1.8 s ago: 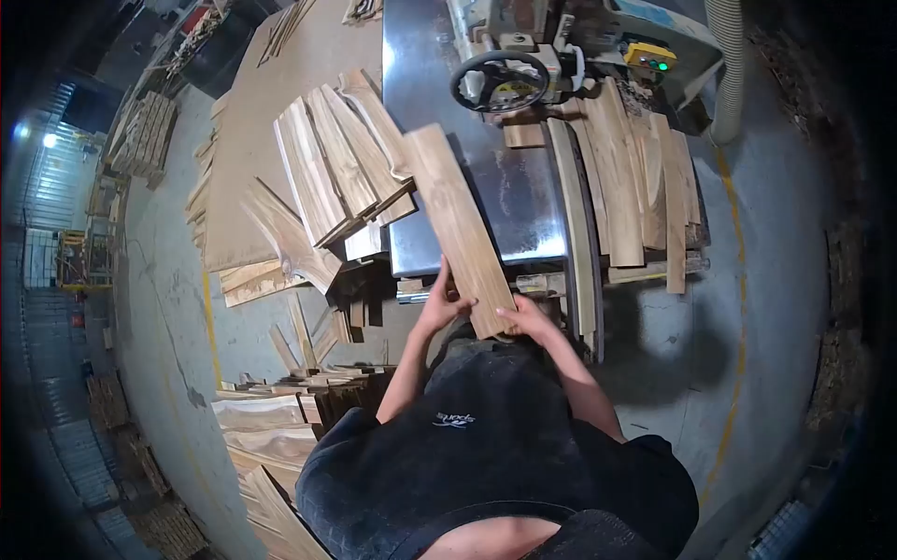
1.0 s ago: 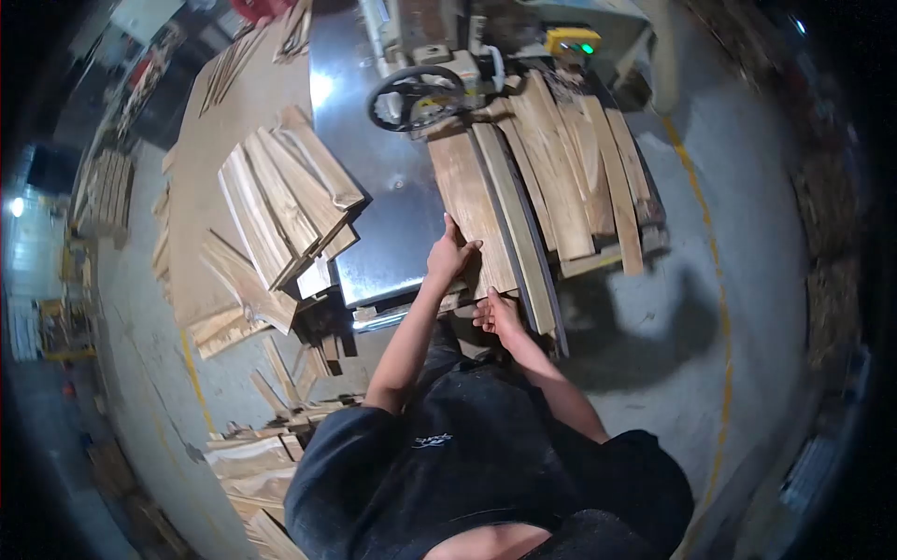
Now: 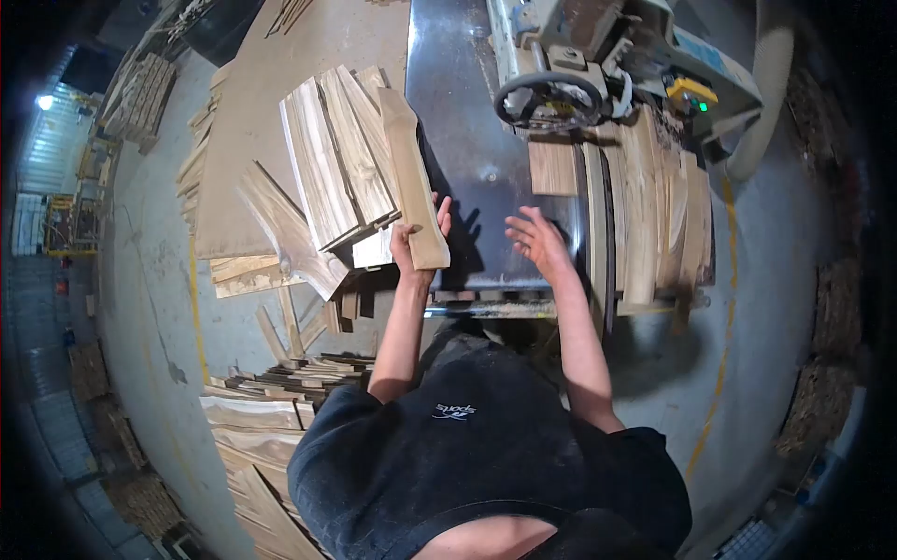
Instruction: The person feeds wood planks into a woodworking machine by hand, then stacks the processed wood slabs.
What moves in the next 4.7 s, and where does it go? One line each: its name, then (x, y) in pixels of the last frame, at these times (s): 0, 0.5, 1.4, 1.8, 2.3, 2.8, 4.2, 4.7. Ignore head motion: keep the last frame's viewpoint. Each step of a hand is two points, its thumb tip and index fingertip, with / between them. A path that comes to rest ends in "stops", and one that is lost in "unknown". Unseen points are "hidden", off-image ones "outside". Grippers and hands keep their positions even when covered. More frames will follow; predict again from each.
narrow wavy-edged plank: (412, 178) (501, 257) (568, 195) (563, 175) (562, 162) hidden hidden hidden
narrow pale wood plank: (362, 144) (362, 144) (362, 144) (348, 139) (432, 209) (555, 258) (565, 171) hidden
tapered light-brown plank: hidden (379, 140) (379, 140) (379, 140) (379, 140) (379, 140) (424, 212) (544, 279)
left hand: (409, 224)/(422, 193) (524, 317)/(518, 289) (553, 203)/(555, 183) (372, 168)/(363, 153) (421, 262)/(431, 230) (549, 319)/(554, 300) (409, 250)/(445, 230) (538, 336)/(531, 311)
right hand: (542, 212)/(524, 212) (518, 349)/(511, 343) (559, 257)/(548, 266) (561, 214)/(549, 225) (526, 274)/(519, 274) (544, 343)/(538, 341) (516, 248)/(509, 249) (522, 367)/(516, 362)

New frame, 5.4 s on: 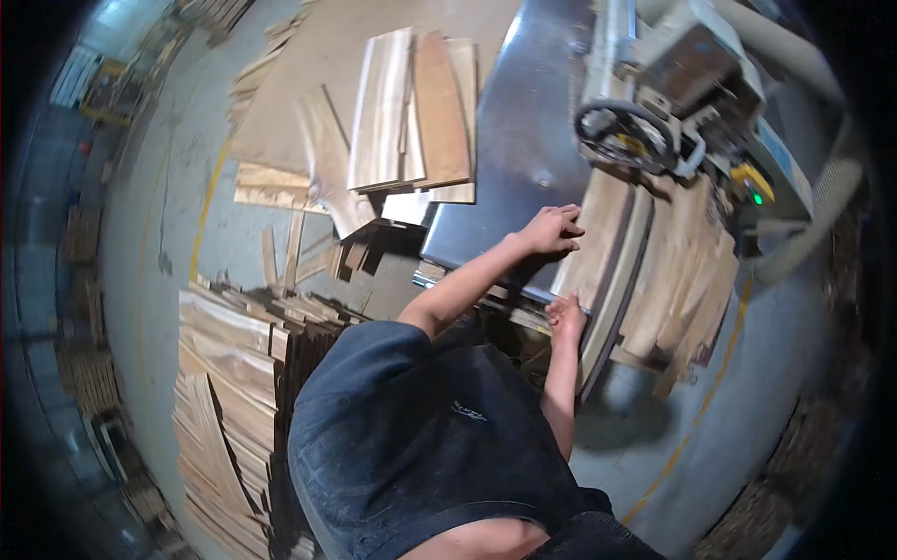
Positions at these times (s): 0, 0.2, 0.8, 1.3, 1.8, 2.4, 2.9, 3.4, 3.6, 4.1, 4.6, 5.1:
tapered light-brown plank: (594, 235) (597, 224) (614, 192) (614, 192) hidden hidden hidden hidden hidden hidden hidden hidden
wide pale streaked slab: (380, 109) (380, 109) (443, 156) (550, 288) (587, 273) (599, 207) (624, 198) (624, 198) hidden hidden hidden hidden
slim pinkish wood strip: hidden (531, 102) (531, 102) (531, 102) (531, 102) (533, 95) (536, 200) (548, 284) (552, 285) (584, 269) (606, 228) (608, 226)
left hand: (574, 249)/(580, 230) (480, 143)/(469, 134) (420, 210)/(410, 170) (513, 339)/(510, 292) (564, 311)/(554, 264) (543, 160)/(528, 128) (481, 305)/(499, 284) (410, 412)/(422, 393) (453, 384)/(465, 363) (498, 319)/(507, 296) (495, 286)/(503, 260) (395, 374)/(414, 353)
right hand: (576, 291)/(556, 299) (587, 270)/(567, 281) (570, 235)/(553, 232) (536, 368)/(525, 357) (554, 348)/(536, 347) (592, 255)/(576, 266) (532, 277)/(520, 276) (531, 370)/(520, 364) (538, 369)/(525, 363) (523, 343)/(533, 329) (545, 248)/(575, 226) (574, 238)/(578, 233)

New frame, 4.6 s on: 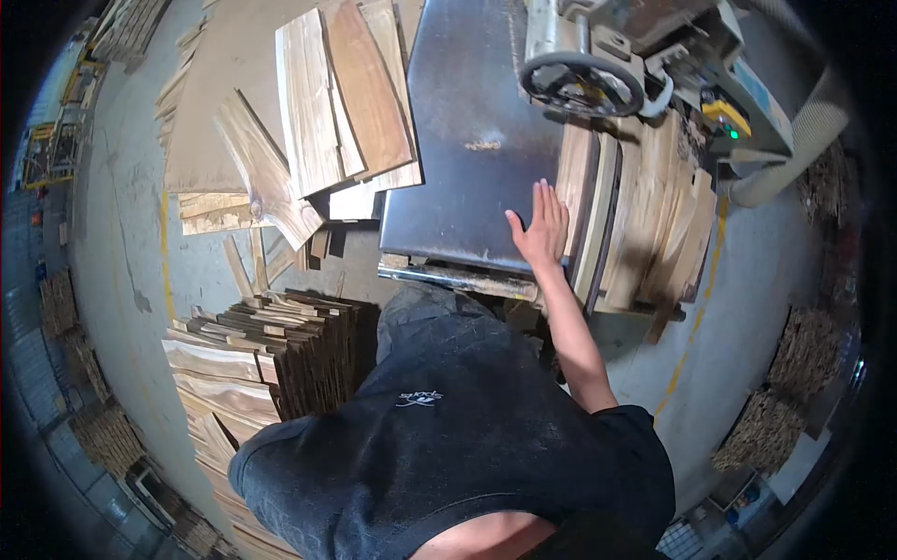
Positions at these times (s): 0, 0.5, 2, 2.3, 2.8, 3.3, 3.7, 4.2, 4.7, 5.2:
wide light wood slab: (308, 105) (308, 105) (540, 247) (558, 221) (545, 172) (550, 153) (567, 155) hidden hidden hidden
curved plank with a knot: (268, 171) (268, 171) (268, 171) (268, 171) (268, 171) (261, 171) (373, 221) (540, 237) (563, 183) (562, 151)
left hand: (462, 267)/(465, 239) (382, 380)/(396, 357) (516, 293)/(498, 252) (541, 244)/(517, 205) (359, 154)/(344, 152) (271, 210)/(276, 214) (412, 280)/(432, 287) (510, 300)/(486, 270) (533, 195)/(517, 190) (476, 67)/(463, 61)
right hand: (508, 219)/(537, 189) (538, 203)/(541, 197) (527, 323)/(508, 318) (548, 281)/(520, 296) (566, 218)/(543, 236) (556, 184)/(539, 181) (482, 299)/(460, 295) (521, 316)/(513, 321) (554, 240)/(541, 258) (568, 186)/(553, 203)

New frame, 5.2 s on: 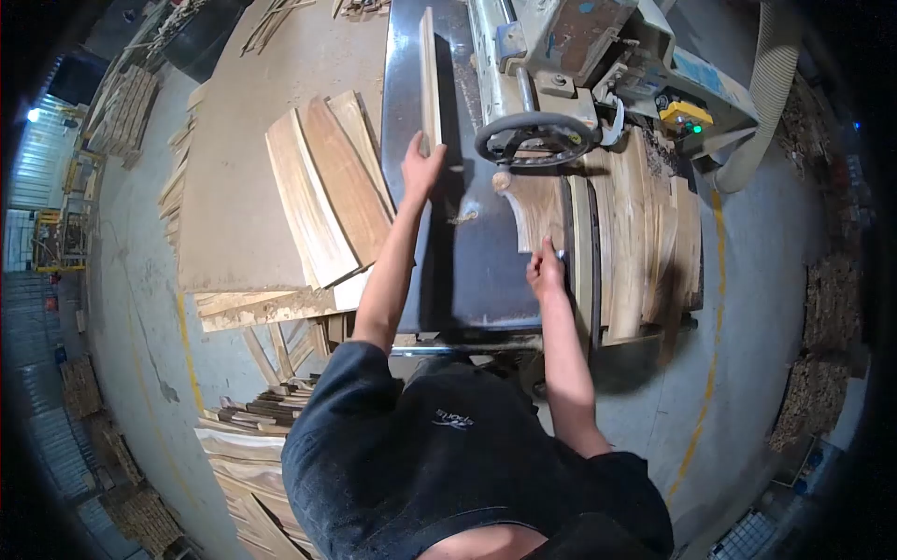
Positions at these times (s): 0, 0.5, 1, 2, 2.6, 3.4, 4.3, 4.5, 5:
pale straight-cut board: (430, 84) (474, 243) (529, 295) (531, 252) (534, 286) (534, 227) (527, 185) hidden hidden
whitish grained plank: (310, 199) (310, 199) (310, 199) (310, 199) (310, 199) (310, 199) (383, 251) (411, 266) (411, 266)
left hand: (438, 145)/(426, 140) (479, 325)/(466, 299) (542, 340)/(529, 303) (545, 270)/(531, 235) (549, 329)/(537, 298) (532, 211)/(524, 188) (394, 325)/(357, 286) (460, 357)/(439, 323) (454, 309)/(411, 304)
right hand: (549, 236)/(538, 255) (503, 325)/(497, 325) (534, 385)/(540, 364) (531, 320)/(546, 305) (535, 376)/(549, 354) (537, 273)/(551, 258) (495, 304)/(494, 290) (489, 364)/(484, 352) (525, 389)/(519, 382)

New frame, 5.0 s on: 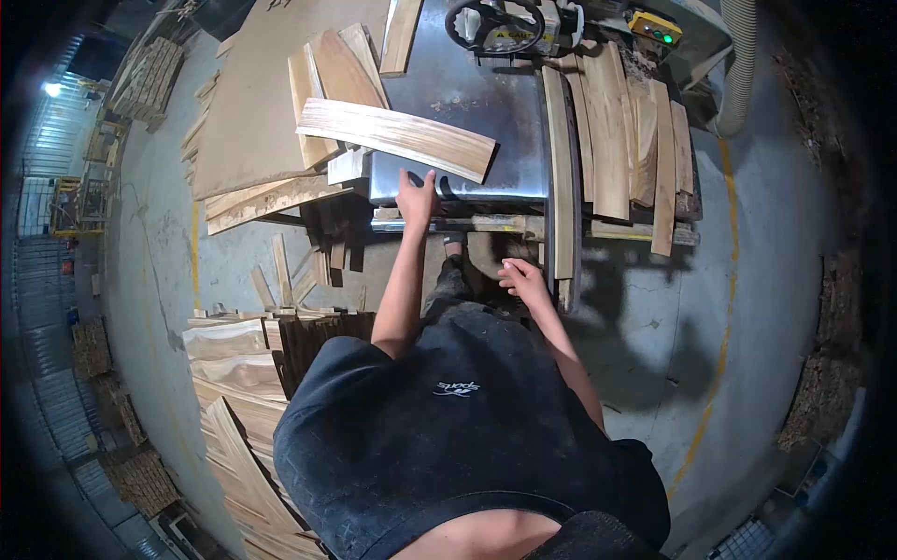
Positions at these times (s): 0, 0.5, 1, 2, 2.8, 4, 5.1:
curved plank with a knot: hidden hidden hidden hidden outside (426, 5) (506, 166)
whitish grained plank: (397, 136) (404, 143) (489, 180) (514, 91) (517, 57) hidden hidden
golden straight-cut board: (401, 34) (401, 34) (401, 34) (403, 22) (501, 181) (524, 100) hidden
left hand: (431, 170)/(394, 173) (442, 165)/(389, 152) (489, 219)/(460, 178) (410, 67)/(400, 56) (510, 205)/(495, 171) (429, 62)/(401, 51) (513, 218)/(496, 184)
right hand: (506, 264)/(501, 261) (509, 279)/(502, 277) (510, 276)/(499, 283) (526, 122)/(512, 135) (501, 261)/(493, 269) (521, 125)/(507, 137) (514, 251)/(494, 268)

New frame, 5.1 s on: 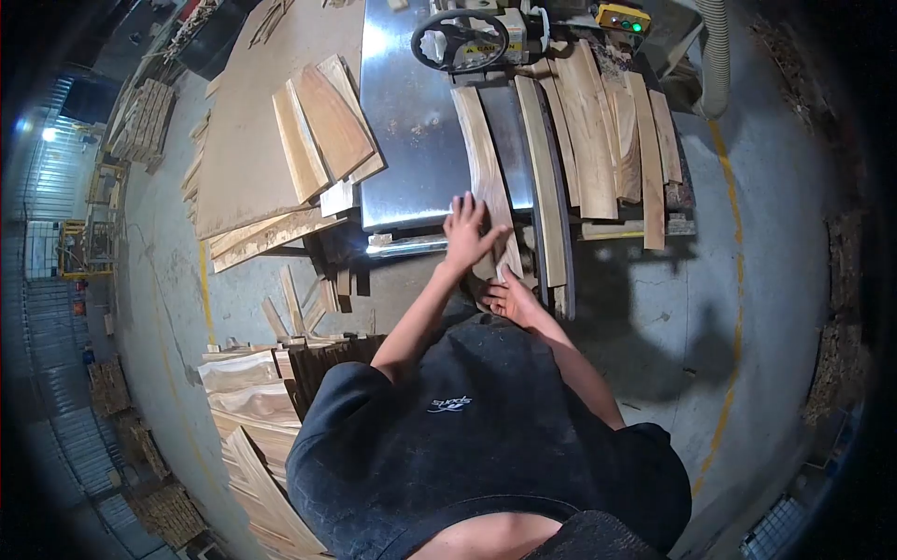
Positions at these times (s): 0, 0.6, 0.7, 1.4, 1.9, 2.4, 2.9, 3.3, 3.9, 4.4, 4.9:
curved plank with a knot: (485, 182) (453, 190) (451, 191) (456, 198) (460, 192) (488, 189) (470, 164) (496, 194) (470, 195) (487, 176) (485, 166)
long yellowish wood strip: (544, 179) (544, 179) (544, 179) (544, 179) (544, 179) (563, 198) (529, 213) (472, 221) (485, 213) (511, 189) (521, 180)
left hand: (501, 232)/(481, 200) (464, 206)/(470, 203) (466, 211)/(469, 206) (468, 216)/(438, 198) (462, 210)/(444, 190) (478, 212)/(468, 183) (458, 188)/(464, 190) (443, 201)/(439, 190) (456, 221)/(453, 210) (466, 216)/(466, 205) (460, 206)/(467, 210)
right hand: (505, 264)/(488, 283) (500, 290)/(495, 255) (494, 294)/(506, 256) (477, 299)/(481, 291) (535, 225)/(555, 205) (540, 230)/(558, 210) (505, 216)/(507, 200) (496, 232)/(521, 218) (462, 248)/(476, 229) (471, 249)/(483, 239) (470, 244)/(481, 233)

